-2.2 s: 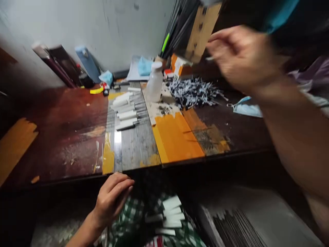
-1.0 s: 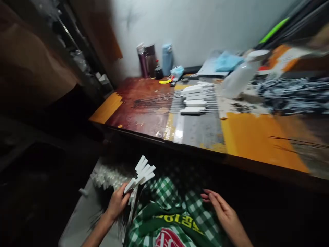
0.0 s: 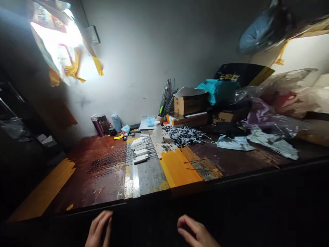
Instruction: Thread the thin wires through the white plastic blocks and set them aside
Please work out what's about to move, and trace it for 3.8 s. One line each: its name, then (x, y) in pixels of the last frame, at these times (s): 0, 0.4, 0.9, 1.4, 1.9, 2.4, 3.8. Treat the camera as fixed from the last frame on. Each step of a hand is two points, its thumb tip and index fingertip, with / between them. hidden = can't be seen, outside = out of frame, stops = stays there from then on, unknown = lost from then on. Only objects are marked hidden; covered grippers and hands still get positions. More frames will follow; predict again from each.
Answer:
short thin dark wire: (193, 169) (195, 171) (180, 181) (158, 215) (167, 221) (195, 178) (166, 211)
white plastic block on wire: (141, 160) (141, 160) (153, 189) (145, 216) (155, 207) hidden outside
white plastic block on wire: hidden hidden hidden hidden hidden (145, 157) (159, 205)
left hand: (114, 211)/(117, 201) (139, 164)/(136, 159) (151, 189)/(152, 192) (144, 212)/(148, 224) (154, 211)/(155, 208) (174, 221)/(173, 213) (157, 206)/(159, 212)
right hand: (182, 219)/(183, 224) (206, 171)/(200, 170) (193, 183)/(187, 181) (167, 213)/(161, 216) (176, 222)/(175, 226) (213, 181)/(205, 183) (175, 214)/(169, 216)

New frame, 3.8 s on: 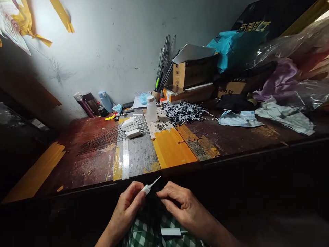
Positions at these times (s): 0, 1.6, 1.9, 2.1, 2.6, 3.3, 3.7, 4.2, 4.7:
short thin dark wire: (155, 193) (171, 197) (197, 162) (194, 151) (193, 158) (156, 191) (157, 194) (194, 156) (182, 162)
white plastic block on wire: (144, 191) (148, 192) hidden hidden hidden (165, 224) stops
white plastic block on wire: hidden hidden hidden hidden (136, 134) (147, 192) (148, 190) (161, 215) (161, 215)
left hand: (143, 191)/(146, 195) (150, 196)/(153, 193) unknown
right hand: (163, 198)/(155, 201) (176, 199)/(172, 205) (207, 170)/(198, 168) (208, 156)/(199, 156) (212, 162)/(201, 163) (166, 196)/(158, 198) (163, 198)/(159, 204) (211, 162)/(201, 162) (194, 170)/(187, 169)

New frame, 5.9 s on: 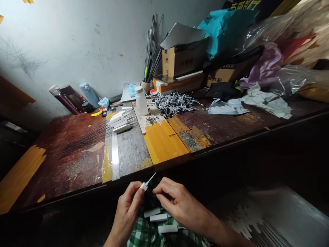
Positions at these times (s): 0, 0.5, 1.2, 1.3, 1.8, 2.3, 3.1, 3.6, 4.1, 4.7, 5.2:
short thin dark wire: (152, 191) (164, 171) (179, 147) (174, 154) (161, 161) (152, 189) (184, 188) (188, 154) (182, 147) (157, 192) (166, 191)
white plastic block on wire: (143, 187) (143, 185) hidden hidden hidden (139, 225) (139, 225) hidden hidden hidden hidden
white plastic block on wire: hidden hidden hidden (116, 121) (139, 165) (142, 188) (133, 223) hidden hidden (145, 196) (145, 193)
left hand: (141, 188)/(146, 191) (144, 189)/(144, 189) (116, 128)/(114, 119) (114, 123)/(114, 118) (132, 167)/(137, 160) (142, 189)/(143, 193) (134, 231)/(137, 222) unknown
right hand: (159, 195)/(155, 202) (172, 196)/(171, 202) (191, 151)/(187, 154) (186, 160)/(181, 162) (170, 170)/(162, 167) (160, 193)/(153, 196) (194, 193)/(187, 194) (202, 157)/(194, 158) (196, 150)/(190, 152) (166, 198)/(158, 200) (177, 193)/(169, 194)

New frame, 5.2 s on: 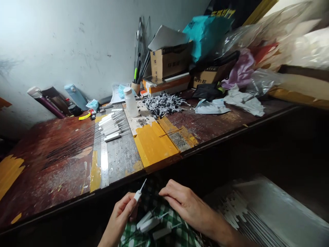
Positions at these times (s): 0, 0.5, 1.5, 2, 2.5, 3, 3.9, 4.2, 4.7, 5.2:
short thin dark wire: (157, 193) (173, 146) (150, 173) (142, 190) (142, 194) (163, 184) (161, 170) (158, 171) (144, 191) (146, 191)
white plastic block on wire: hidden hidden (134, 181) (132, 192) (134, 187) (138, 194) hidden hidden hidden hidden
white plastic block on wire: hidden hidden hidden hidden hidden hidden (114, 135) (130, 163) (137, 191) (140, 188)
right hand: (168, 194)/(160, 196) (187, 147)/(180, 151) (160, 177)/(152, 176) (152, 194)/(143, 198) (150, 194)/(145, 200) (171, 184)/(168, 188) (171, 176)/(163, 174) (167, 177)/(160, 176) (152, 195)/(143, 197) (152, 193)/(147, 199)

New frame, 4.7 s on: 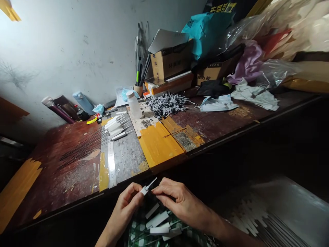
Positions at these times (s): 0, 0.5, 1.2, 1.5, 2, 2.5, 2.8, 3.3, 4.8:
short thin dark wire: (150, 191) (152, 192) (168, 186) (177, 148) (161, 159) (154, 175) (147, 192) (149, 195) (150, 189)
white plastic block on wire: hidden hidden hidden hidden (117, 133) (143, 186) (141, 193) (140, 191) hidden
white plastic block on wire: hidden hidden hidden hidden hidden (116, 137) (116, 137) (116, 137) (142, 190)
left hand: (142, 191)/(145, 198) (143, 189)/(148, 195) (146, 197)/(147, 196) (162, 211)/(160, 201) (120, 138)/(122, 135) (138, 183)/(142, 187) (140, 192)/(143, 198) (140, 191)/(140, 192) (141, 188)/(143, 196)
right hand: (157, 195)/(148, 198) (158, 194)/(153, 200) (177, 186)/(173, 191) (193, 149)/(186, 152) (174, 164)/(166, 163) (161, 179)/(155, 179) (156, 195)/(147, 198) (156, 199)/(152, 205) (157, 190)/(150, 193)

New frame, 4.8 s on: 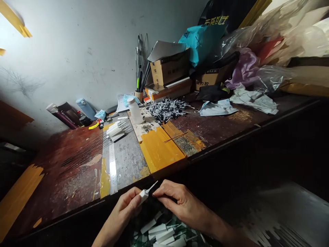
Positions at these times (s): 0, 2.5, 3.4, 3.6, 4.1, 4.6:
short thin dark wire: (151, 195) hidden (149, 194) (147, 202) (157, 211) (178, 151)
white plastic block on wire: hidden (118, 134) (138, 198) (140, 203) (139, 199) hidden
left hand: (142, 194)/(145, 202) (121, 139)/(122, 139) (134, 199)/(143, 199) (137, 202)/(144, 208) (141, 203)/(144, 203) (125, 173)/(124, 163)

